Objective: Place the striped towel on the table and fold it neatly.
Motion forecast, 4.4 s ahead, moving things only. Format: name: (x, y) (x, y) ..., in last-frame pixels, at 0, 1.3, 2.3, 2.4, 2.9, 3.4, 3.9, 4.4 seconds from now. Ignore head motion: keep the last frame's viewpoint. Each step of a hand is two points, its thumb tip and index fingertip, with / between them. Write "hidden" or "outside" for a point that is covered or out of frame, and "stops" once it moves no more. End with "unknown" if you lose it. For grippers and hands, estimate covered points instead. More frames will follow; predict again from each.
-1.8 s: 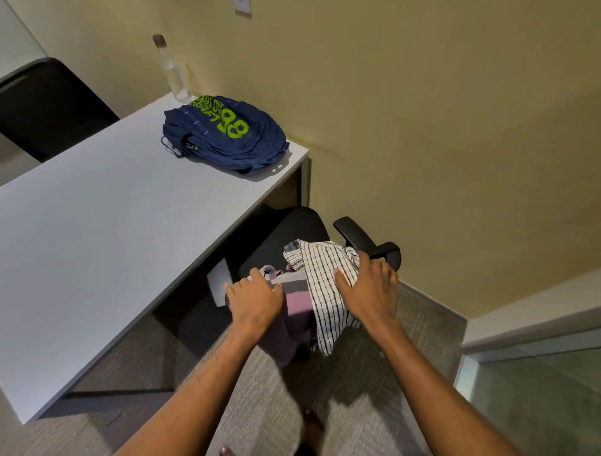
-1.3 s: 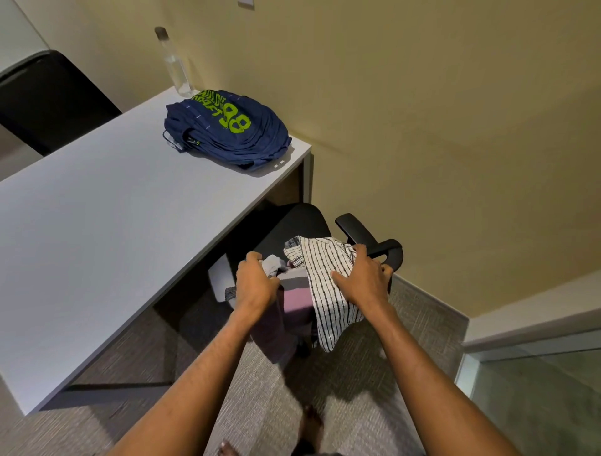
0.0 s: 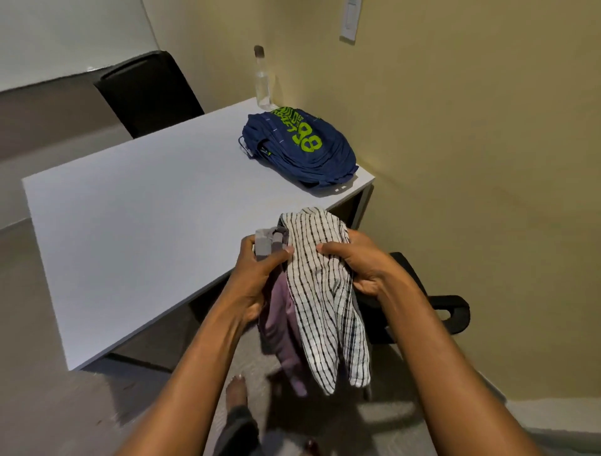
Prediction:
black-and-white striped towel: (319, 277) (175, 173) (182, 174) (186, 176) (189, 176) (188, 175) (180, 179) (188, 190)
mauve garment with grey stripes: (279, 310) (142, 193) (146, 185) (149, 191) (155, 195) (154, 191) (148, 192) (156, 203)
left hand: (294, 251)/(275, 237) (149, 156)/(131, 143) (180, 206)/(175, 199) (187, 219)/(182, 211) (182, 225)/(165, 221) (161, 221)/(156, 223) (157, 205)/(148, 202) (164, 198)/(154, 202)
right hand: (319, 252)/(315, 238) (162, 144)/(169, 140) (199, 198)/(209, 184) (206, 205)/(216, 193) (220, 225)/(222, 214) (206, 207)/(212, 202) (194, 190)/(199, 187) (190, 186)/(204, 183)

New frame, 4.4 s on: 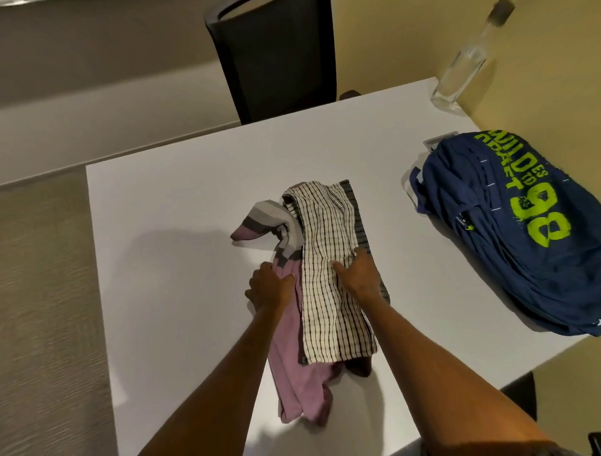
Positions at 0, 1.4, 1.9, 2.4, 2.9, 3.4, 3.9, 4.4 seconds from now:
black-and-white striped towel: (331, 268) (389, 241) (424, 231) (430, 230) (438, 264) (446, 266) (498, 234) (283, 214)
mauve garment with grey stripes: (289, 306) (351, 287) (388, 270) (395, 276) stops
left hand: (291, 274)/(271, 270) (374, 270)/(361, 243) (414, 250)/(397, 227) (399, 232)/(404, 247) (409, 276)/(411, 282) (440, 268)/(426, 250) (446, 190)/(445, 190) (167, 172)/(174, 167)
right hand: (334, 262)/(352, 254) (398, 295)/(406, 271) (447, 277)/(444, 265) (453, 266)/(446, 249) (481, 271)/(463, 264) (425, 289)/(406, 285) (480, 231)/(448, 216) (379, 154)/(358, 152)

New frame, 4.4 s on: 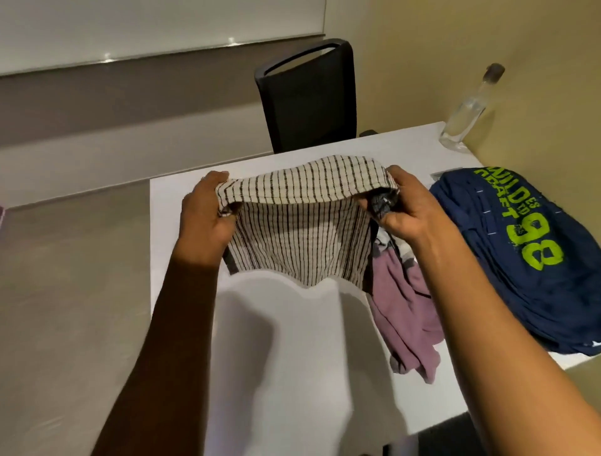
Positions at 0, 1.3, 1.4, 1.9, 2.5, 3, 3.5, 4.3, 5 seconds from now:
black-and-white striped towel: (302, 212) (271, 274) (271, 276) (272, 288) (277, 293) stops
mauve garment with grey stripes: (399, 291) (399, 291) (399, 291) (399, 291) (405, 273) (415, 262) (424, 268) stops
left hand: (227, 177)/(231, 175) (209, 333)/(214, 342) (206, 348)/(208, 354) (222, 342)/(209, 336) (348, 339)/(352, 315) (358, 349)/(360, 323) (248, 249)/(237, 234) (251, 293)/(236, 276) (246, 355)/(237, 340)
right hand: (372, 172)/(359, 171) (346, 318)/(347, 306) (351, 322)/(351, 311) (357, 299)/(362, 295) (391, 288)/(398, 271) (339, 232)/(341, 216) (282, 237)/(286, 221) (288, 298)/(293, 274) (339, 333)/(346, 314)

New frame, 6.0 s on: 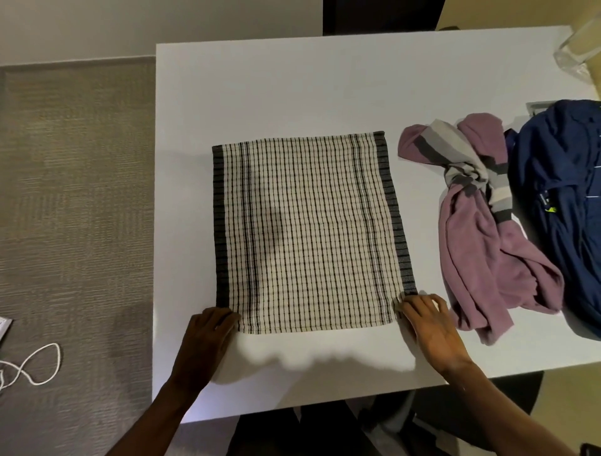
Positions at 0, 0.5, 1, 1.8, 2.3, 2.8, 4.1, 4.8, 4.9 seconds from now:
black-and-white striped towel: (308, 231) (306, 223) (306, 198) (304, 181) (303, 182) (305, 194) stops
left hand: (229, 330)/(234, 317) (232, 293)/(231, 286) (216, 208)/(220, 200) (222, 146)/(220, 141) (225, 145)/(219, 141) (243, 158)/(248, 148) (279, 199)/(264, 179) (255, 196)/(237, 175) (252, 179)/(242, 156)
right hand: (408, 322)/(402, 308) (402, 287)/(396, 281) (399, 194)/(395, 192) (380, 139)/(381, 136) (380, 139)/(383, 136) (360, 148)/(361, 135) (300, 206)/(308, 184) (367, 199)/(378, 181) (367, 177)/(372, 157)

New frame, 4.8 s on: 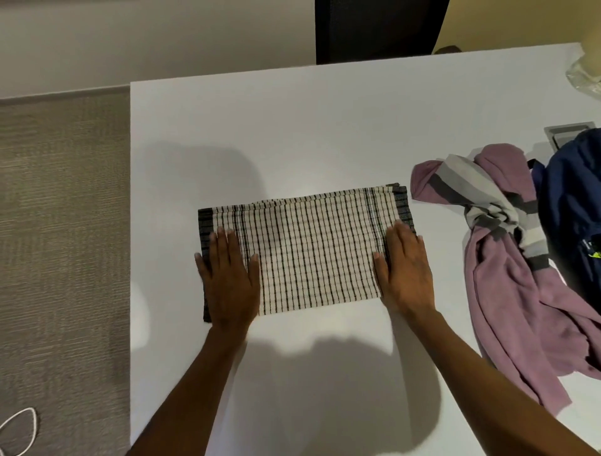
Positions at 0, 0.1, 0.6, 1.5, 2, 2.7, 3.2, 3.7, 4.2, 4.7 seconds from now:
black-and-white striped towel: (310, 251) (310, 251) (313, 251) (320, 259) (322, 284) (326, 292) (329, 291) (329, 291) (328, 293) (322, 315)
left hand: (250, 256)/(228, 232) (245, 236)/(232, 209) (225, 215)/(226, 204) (229, 234)/(229, 228) (220, 315)/(225, 301) (246, 337)/(236, 309) (298, 283)/(279, 260) (258, 288)/(234, 267) (254, 294)/(241, 288) (243, 282)/(244, 271)
right hand: (382, 252)/(392, 228) (379, 224)/(383, 201) (380, 200)/(373, 185) (402, 202)/(396, 198) (436, 275)/(424, 265) (414, 308)/(412, 288) (323, 286)/(330, 255) (390, 278)/(406, 249) (349, 285)/(364, 251) (309, 315)/(320, 280)

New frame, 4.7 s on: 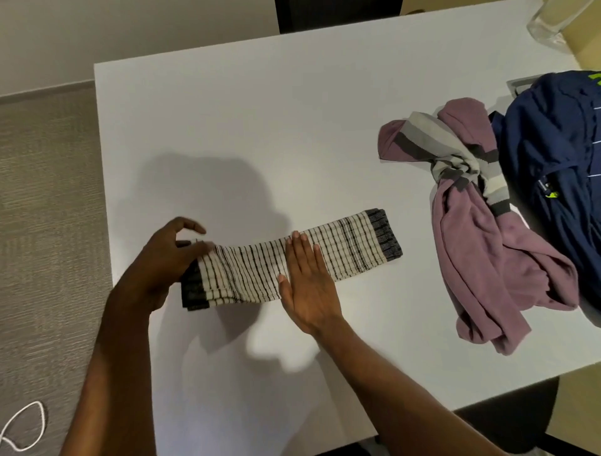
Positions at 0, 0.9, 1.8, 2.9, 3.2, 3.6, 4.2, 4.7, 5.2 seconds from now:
black-and-white striped towel: (291, 266) (351, 251) (355, 254) (331, 255) (346, 247) (357, 248) (370, 243) (370, 228) (363, 248)
left hand: (214, 241)/(214, 231) (352, 212)/(354, 210) (328, 255)/(324, 230) (293, 254)/(284, 255) (323, 244)/(337, 255) (343, 248)/(345, 229) (372, 253)/(358, 230) (375, 257)/(364, 226) (348, 247)/(334, 239)
right hand: (283, 273)/(293, 240) (393, 236)/(387, 222) (388, 233)/(395, 217) (320, 282)/(322, 255) (344, 250)/(340, 241) (378, 251)/(372, 249) (381, 244)/(382, 237) (366, 255)/(374, 225) (385, 247)/(396, 249)

